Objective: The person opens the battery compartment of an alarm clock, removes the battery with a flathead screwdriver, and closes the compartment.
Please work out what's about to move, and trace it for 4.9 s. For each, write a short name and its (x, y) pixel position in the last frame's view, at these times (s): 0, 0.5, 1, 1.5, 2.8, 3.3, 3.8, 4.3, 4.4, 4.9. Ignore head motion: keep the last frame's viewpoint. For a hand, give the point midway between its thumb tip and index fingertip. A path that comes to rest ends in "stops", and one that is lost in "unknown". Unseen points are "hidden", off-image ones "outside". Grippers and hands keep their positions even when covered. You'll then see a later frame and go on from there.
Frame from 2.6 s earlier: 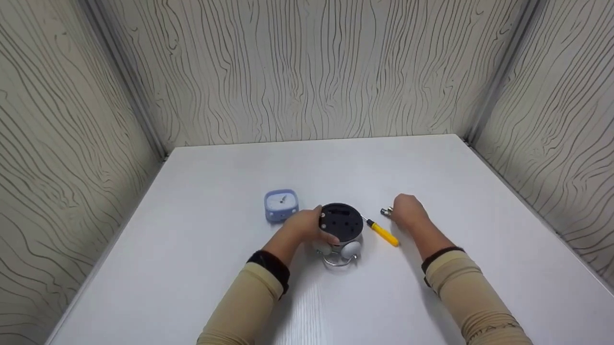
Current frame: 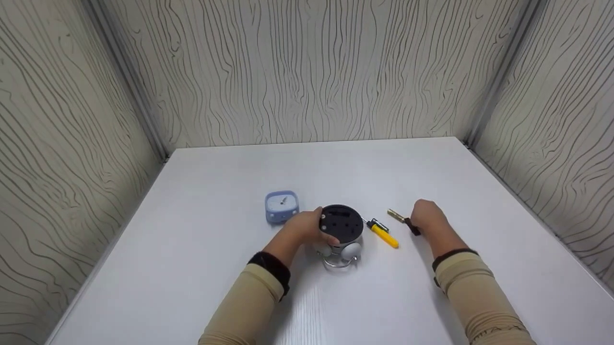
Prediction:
black battery cover: hidden (412, 225) (400, 211) (375, 202) (352, 200) (352, 201) (345, 200) (342, 208) stops

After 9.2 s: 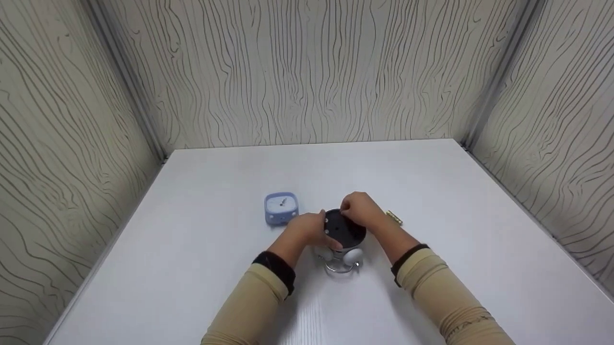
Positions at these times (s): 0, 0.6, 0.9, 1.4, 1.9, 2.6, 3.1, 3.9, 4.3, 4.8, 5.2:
black battery cover: (341, 215) (340, 215) (341, 215) (341, 215) (342, 215) (342, 216) (341, 218) (354, 236) (350, 245) (340, 250) (335, 247)
left hand: (339, 237) (340, 237) (339, 237) (340, 237) (339, 236) (336, 240) (333, 239) (321, 233) (318, 233) (318, 228) (311, 224)
right hand: (349, 221) (352, 226) (353, 226) (352, 226) (350, 229) (350, 239) (342, 235) (351, 230) (360, 234) (364, 238) (365, 241)

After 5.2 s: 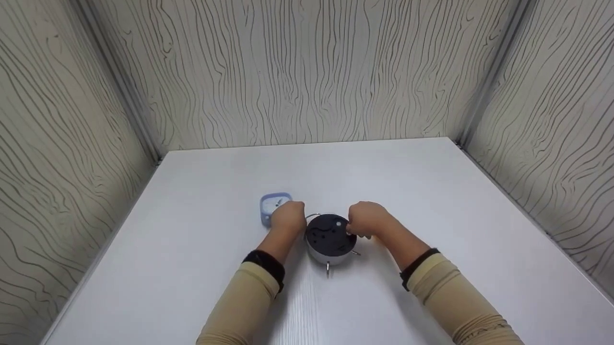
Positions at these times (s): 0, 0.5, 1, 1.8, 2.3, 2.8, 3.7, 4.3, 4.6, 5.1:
white twin-bell alarm clock: (330, 239) (327, 237) (327, 236) (330, 234) (334, 213) (329, 200) (324, 203) (319, 198) (321, 200) (327, 199)
black battery cover: (331, 247) (326, 245) (326, 245) (329, 241) (338, 220) (339, 210) hidden hidden hidden hidden
left hand: (307, 225) (302, 228) (300, 235) (311, 246) (317, 217) (324, 201) (325, 196) (317, 192) (319, 195) (328, 196)
right hand: (361, 240) (360, 243) (355, 229) (353, 230) (359, 216) (353, 209) (342, 214) (336, 200) (330, 202) (344, 197)

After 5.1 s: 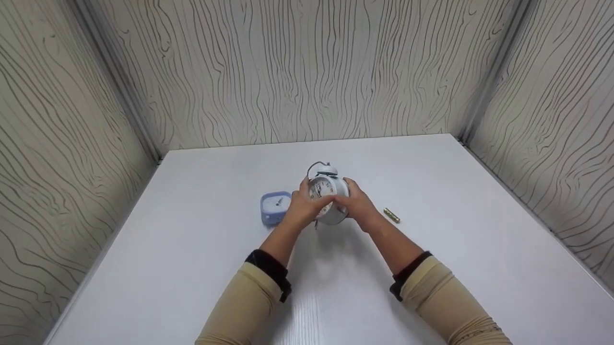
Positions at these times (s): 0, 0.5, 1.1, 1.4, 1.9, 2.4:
left hand: (328, 195) (332, 198) (330, 201) (330, 205) stops
right hand: (345, 196) (351, 192) (344, 193) (343, 198) (343, 208) (345, 213)

